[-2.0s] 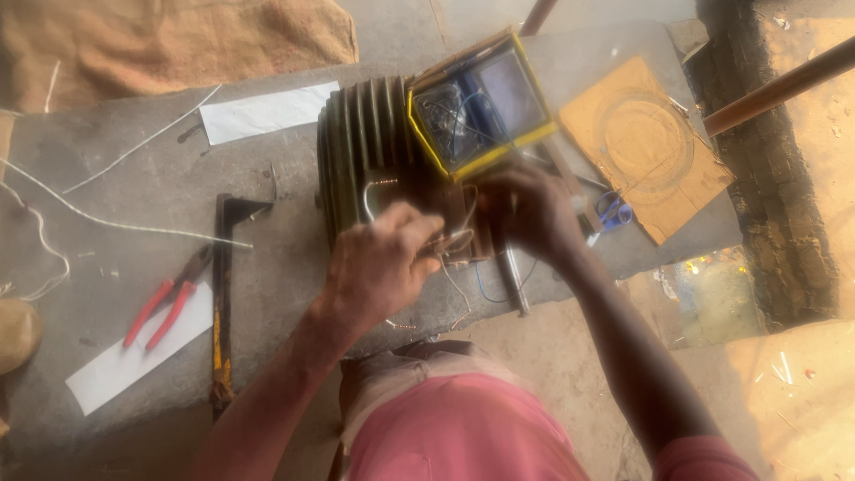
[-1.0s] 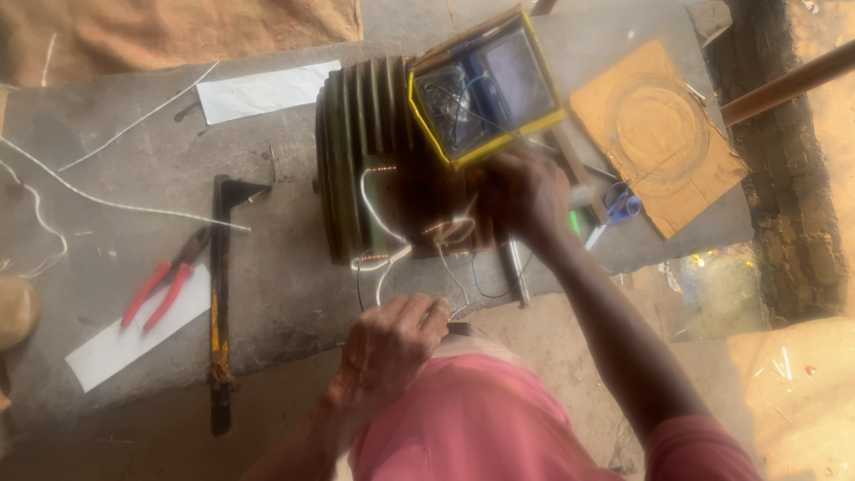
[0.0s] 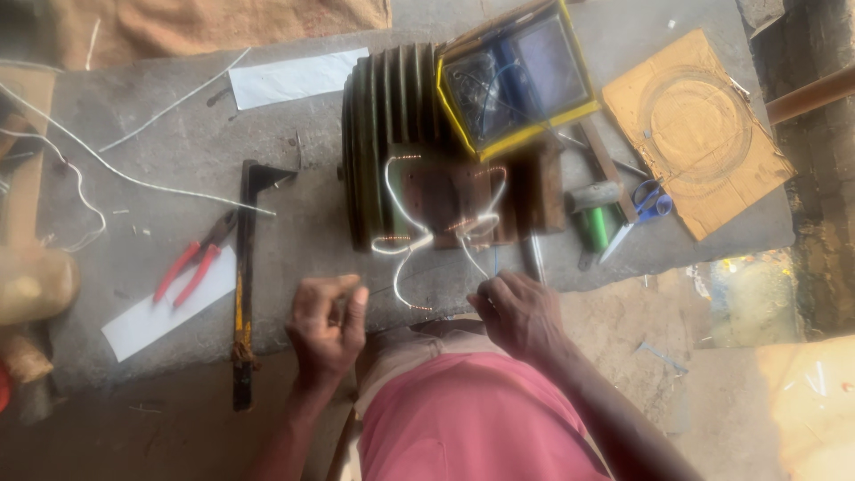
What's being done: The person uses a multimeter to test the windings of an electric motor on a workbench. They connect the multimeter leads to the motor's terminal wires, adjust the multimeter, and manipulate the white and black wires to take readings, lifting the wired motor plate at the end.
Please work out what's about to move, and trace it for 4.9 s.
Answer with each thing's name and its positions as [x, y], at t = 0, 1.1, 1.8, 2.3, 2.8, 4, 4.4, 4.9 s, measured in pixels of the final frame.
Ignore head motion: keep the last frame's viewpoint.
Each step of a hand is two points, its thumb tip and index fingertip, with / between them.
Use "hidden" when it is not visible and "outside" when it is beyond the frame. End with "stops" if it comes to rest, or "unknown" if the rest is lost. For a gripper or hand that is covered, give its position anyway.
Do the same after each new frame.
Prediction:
thin black multimeter test lead: hidden hidden hidden [504, 328] hidden hidden hidden [361, 289]
left hand: [357, 277]/[348, 273] [435, 320]/[435, 299] [380, 214]/[372, 199] [335, 204]/[326, 181] [388, 266]/[385, 271] [402, 316]/[412, 309] stops
right hand: [468, 300]/[484, 299] [483, 300]/[469, 298] [539, 196]/[534, 202] [519, 289]/[508, 283] [522, 242]/[518, 235] [497, 177]/[493, 169] [475, 249]/[477, 239] [475, 286]/[490, 266]

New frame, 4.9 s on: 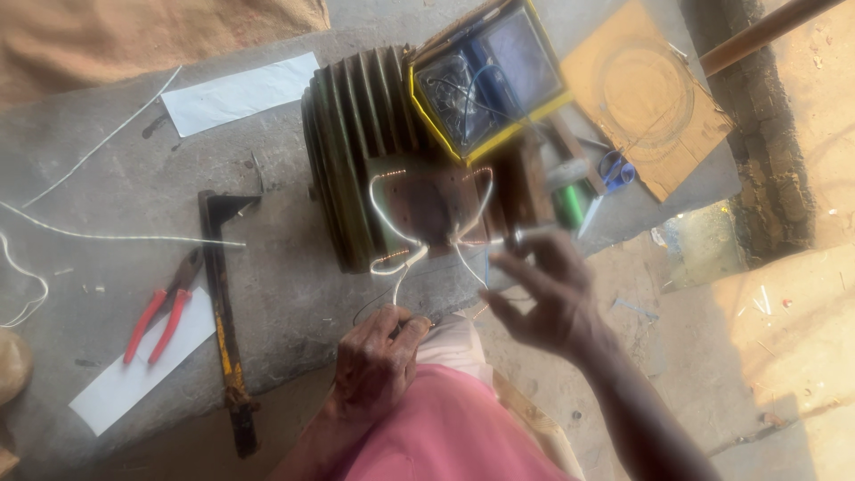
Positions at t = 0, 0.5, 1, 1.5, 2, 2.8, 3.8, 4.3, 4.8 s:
left hand: [411, 330]/[422, 321] [408, 330]/[420, 323] [413, 328]/[422, 322] [418, 327]/[425, 318] [407, 330]/[423, 319] [364, 309]/[362, 310] [377, 171]/[377, 170] [374, 176]/[375, 174] [372, 189]/[369, 175]
right hand: [480, 287]/[491, 265] [475, 313]/[487, 292] [480, 224]/[489, 217] [487, 168]/[485, 172] [489, 166]/[490, 170] [514, 205]/[502, 207] [467, 238]/[468, 242] [466, 240]/[469, 242] [471, 252]/[475, 236]

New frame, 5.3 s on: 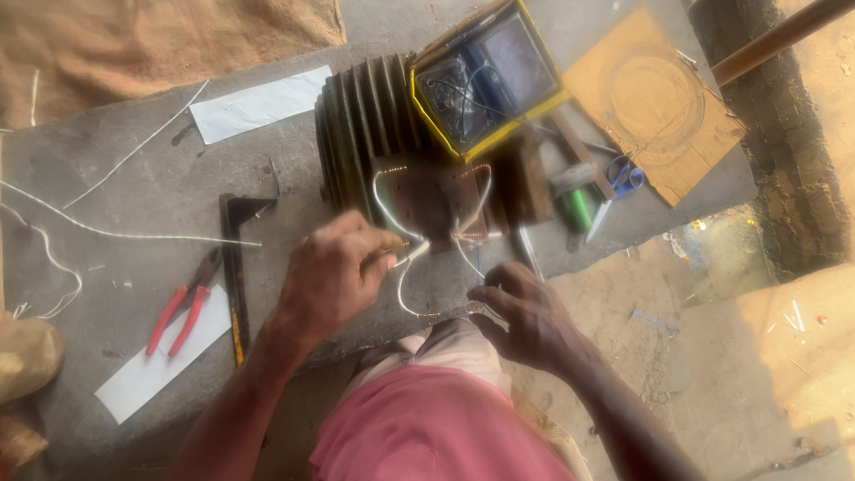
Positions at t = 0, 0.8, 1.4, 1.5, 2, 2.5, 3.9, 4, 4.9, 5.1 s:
thin black multimeter test lead: hidden hidden hidden [498, 320] [466, 316] [483, 294] [473, 276] stops
thin blue multimeter test lead: hidden hidden hidden hidden [498, 276] [524, 256] hidden hidden hidden hidden
left hand: [393, 259]/[393, 246] [387, 251]/[385, 250] [381, 251]/[381, 250] [370, 261]/[370, 265] [412, 339]/[407, 324] [440, 314]/[440, 315] stops
right hand: [471, 314]/[474, 300] [472, 309]/[479, 311] [485, 308]/[485, 303] [506, 303]/[500, 292] [546, 244]/[545, 235] [484, 167]/[490, 155] [487, 167]/[487, 153] [482, 162]/[486, 152] [487, 155]/[490, 151] [486, 149]/[488, 152]

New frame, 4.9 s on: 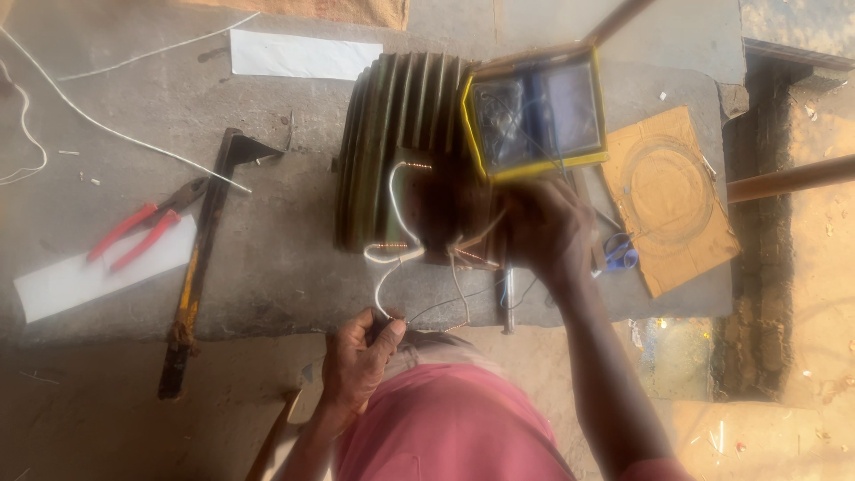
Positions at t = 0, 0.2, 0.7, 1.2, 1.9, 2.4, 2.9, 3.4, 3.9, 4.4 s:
right hand: [501, 192]/[505, 189] [502, 186]/[502, 189] [498, 191]/[506, 188] [500, 190]/[508, 190] [497, 240]/[492, 239] [470, 277]/[482, 269] [457, 330]/[465, 323] [497, 206]/[500, 194] [501, 189]/[503, 190] [500, 188]/[506, 191]

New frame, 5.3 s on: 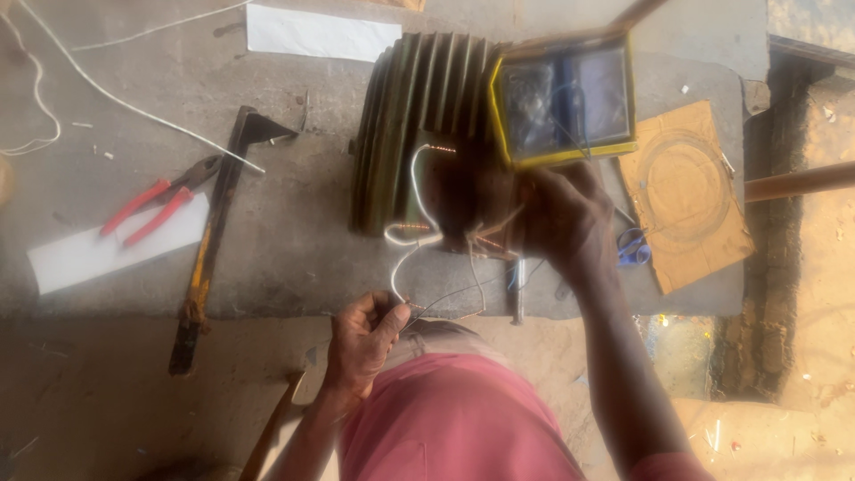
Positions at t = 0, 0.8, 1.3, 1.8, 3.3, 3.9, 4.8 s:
thin black multimeter test lead: [457, 293] [463, 293] [463, 292] [463, 289] [461, 288] [462, 288] [439, 290]
thin blue multimeter test lead: hidden [519, 278] [520, 278] [519, 275] [520, 276] [519, 275] [488, 282]
left hand: [408, 310]/[404, 314] [409, 310]/[402, 318] [409, 309]/[401, 318] [409, 309]/[402, 317] [407, 307]/[399, 315] [408, 307]/[400, 316] [347, 310]/[347, 306]
right hand: [519, 195]/[525, 176] [510, 194]/[521, 175] [510, 190]/[524, 178] [538, 184]/[535, 178] [528, 176]/[531, 179] [511, 187]/[523, 177] [540, 203]/[544, 196]

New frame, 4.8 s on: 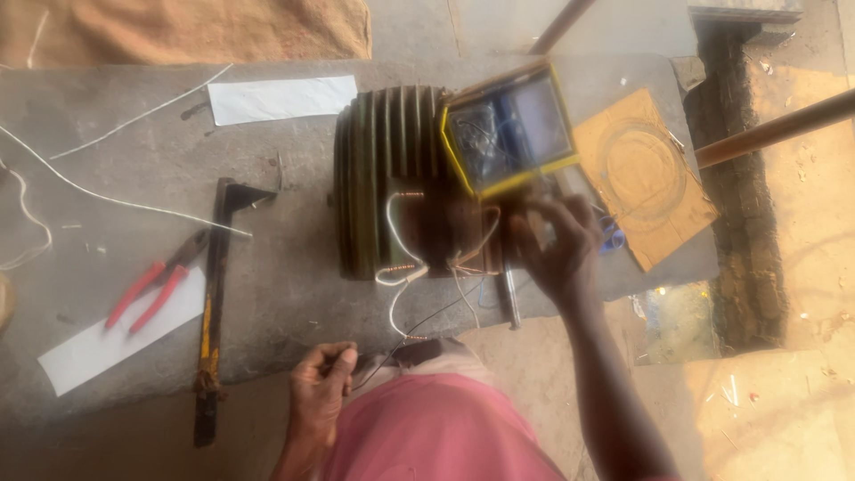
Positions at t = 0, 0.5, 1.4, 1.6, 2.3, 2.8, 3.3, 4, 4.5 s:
thin black multimeter test lead: [438, 311] [480, 332] hidden hidden hidden hidden hidden hidden hidden
thin blue multimeter test lead: [480, 297] [465, 304] [472, 310] [471, 308] [470, 307] stops
left hand: [357, 347]/[356, 343] [393, 221]/[382, 221] [401, 200]/[393, 202] [400, 197]/[391, 202] [402, 201]/[390, 202] [402, 197]/[394, 198] [392, 265]/[385, 259] [383, 261]/[384, 258] [380, 256]/[384, 255]
right hand: [511, 217]/[514, 211] [466, 272]/[469, 275] [460, 279]/[465, 276] [461, 278]/[467, 276] [461, 276]/[470, 276] [459, 278]/[468, 276] [467, 342]/[471, 317] [458, 345]/[457, 348] [455, 343]/[454, 348]

